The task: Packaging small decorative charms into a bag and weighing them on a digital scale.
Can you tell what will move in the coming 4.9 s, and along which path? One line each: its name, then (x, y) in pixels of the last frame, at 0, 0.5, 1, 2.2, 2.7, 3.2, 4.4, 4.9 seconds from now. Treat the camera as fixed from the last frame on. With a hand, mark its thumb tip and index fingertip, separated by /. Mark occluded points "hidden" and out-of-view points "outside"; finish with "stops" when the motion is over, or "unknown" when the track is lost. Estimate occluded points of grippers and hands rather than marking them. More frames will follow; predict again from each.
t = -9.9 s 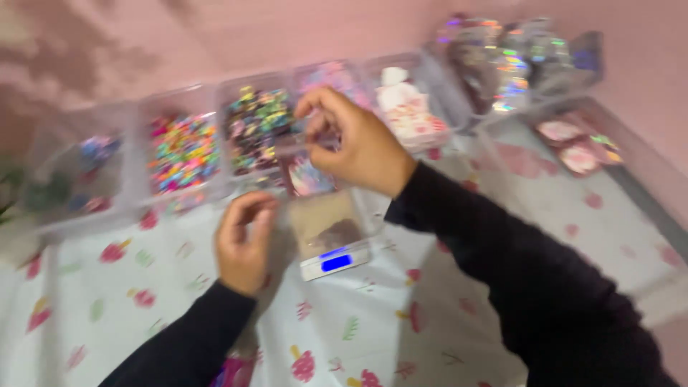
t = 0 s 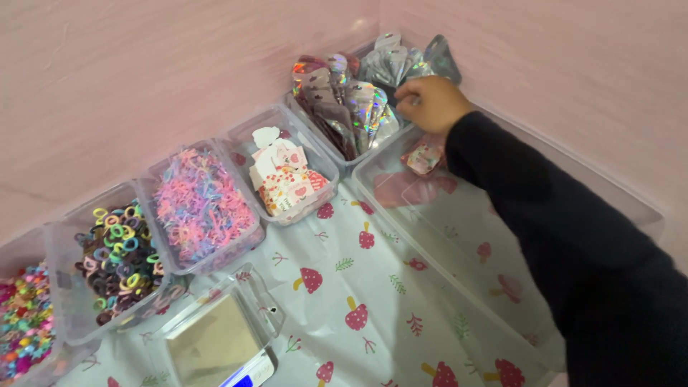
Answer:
pink holographic zip pouch: hidden hidden (253, 78) outside outside outside outside outside
white floral thank-you card: hidden hidden hidden hidden hidden hidden (173, 355) (153, 375)
right hand: (400, 109)/(397, 99) (383, 89)/(385, 84) (282, 57)/(280, 51) (162, 361)/outside (192, 282)/(182, 276) (314, 203)/(304, 193) (171, 341)/(168, 327) (172, 367)/(156, 340)

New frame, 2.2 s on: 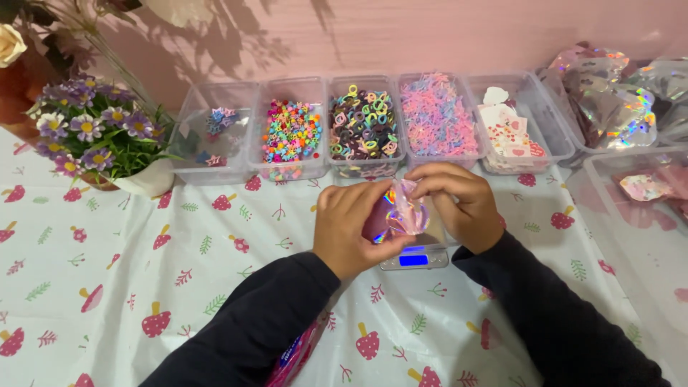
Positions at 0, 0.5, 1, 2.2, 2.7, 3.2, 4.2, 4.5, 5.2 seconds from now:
pink holographic zip pouch: (396, 212) (384, 207) (376, 202) (381, 213) (372, 210) (375, 207) (367, 188) stops
white floral thank-you card: hidden hidden hidden (412, 192) (396, 196) (386, 199) (355, 203) stops
left hand: (412, 238)/(391, 182) (398, 228)/(379, 181) (391, 224)/(368, 180) (401, 227)/(381, 178) (401, 223)/(376, 174) (400, 223)/(376, 173) (387, 209)/(355, 165) stops
right hand: (425, 186)/(410, 195) (457, 151)/(452, 144) (501, 167)/(494, 155) (417, 183)/(421, 172) (411, 199)/(412, 175) (411, 197)/(407, 170) (415, 270)/(397, 250) (402, 303)/(390, 262) (400, 304)/(390, 264)

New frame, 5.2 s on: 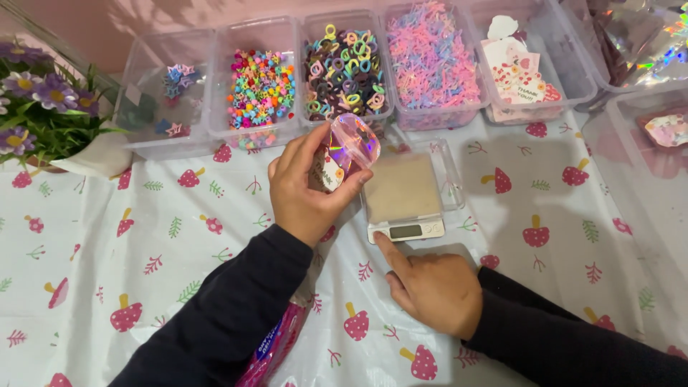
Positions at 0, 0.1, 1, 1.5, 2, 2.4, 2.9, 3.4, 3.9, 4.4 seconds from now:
pink holographic zip pouch: (345, 153) (347, 152) (336, 148) (336, 147) (318, 146) (316, 147) (316, 148) (315, 148) stops
white floral thank-you card: (332, 172) (334, 171) (328, 165) (328, 165) (312, 163) (311, 164) (313, 163) (312, 163) (310, 164) (306, 162)
left hand: (370, 175)/(330, 126) (371, 176)/(330, 126) (362, 168)/(320, 122) (355, 164)/(317, 122) (347, 159)/(300, 118) (346, 158)/(297, 119) (348, 160)/(299, 121) (347, 159)/(296, 121) stops
right hand: (392, 276)/(379, 234) (391, 274)/(379, 234) (500, 133)/(492, 155) (491, 139)/(483, 153) (489, 141)/(480, 152) (489, 139)/(480, 151) (487, 144)/(477, 153) (476, 150)/(472, 159) (479, 150)/(474, 158) (432, 86)/(432, 65)

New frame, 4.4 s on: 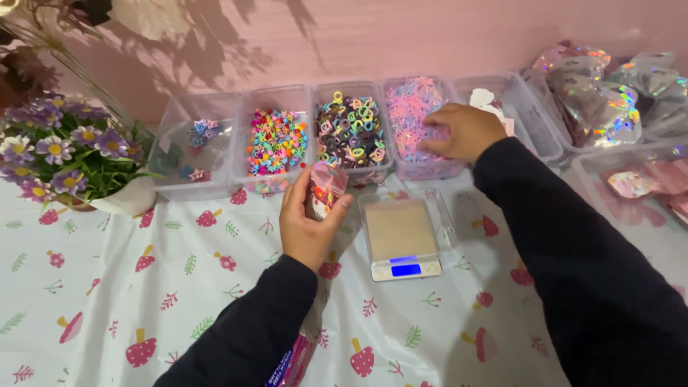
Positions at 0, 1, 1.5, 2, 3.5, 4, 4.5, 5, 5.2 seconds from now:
pinch of pastel elastic bands: hidden (428, 121) (431, 132) (396, 217) stops
pinch of pastel elastic bands: hidden hidden hidden hidden (430, 148) (403, 218) (399, 225) stops
right hand: (426, 142)/(425, 126) (426, 125)/(427, 118) (429, 131)/(429, 124) (416, 200)/(408, 194) (427, 144)/(424, 135) (416, 214)/(408, 212) (432, 187)/(422, 180) (417, 140)/(413, 126) (413, 138)/(409, 132)

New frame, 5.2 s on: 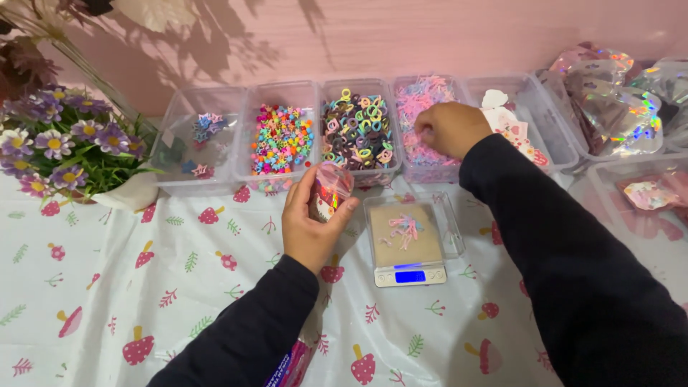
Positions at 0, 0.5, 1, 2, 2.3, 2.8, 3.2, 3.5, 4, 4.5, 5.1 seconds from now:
pinch of pastel elastic bands: (420, 137) (439, 120) (409, 219) (408, 225) (408, 225) (408, 225) (408, 225) hidden hidden hidden hidden
pinch of pastel elastic bands: hidden hidden hidden hidden hidden (443, 119) (432, 157) (406, 226) stops
right hand: (424, 138)/(420, 133) (440, 118)/(437, 107) (415, 214)/(409, 206) (459, 153)/(455, 145) (447, 142)/(450, 138) (446, 115)/(443, 115) (434, 155)/(427, 145) (417, 211)/(410, 201) (475, 174)/(462, 178) (472, 169)/(462, 182) (431, 136)/(430, 127)

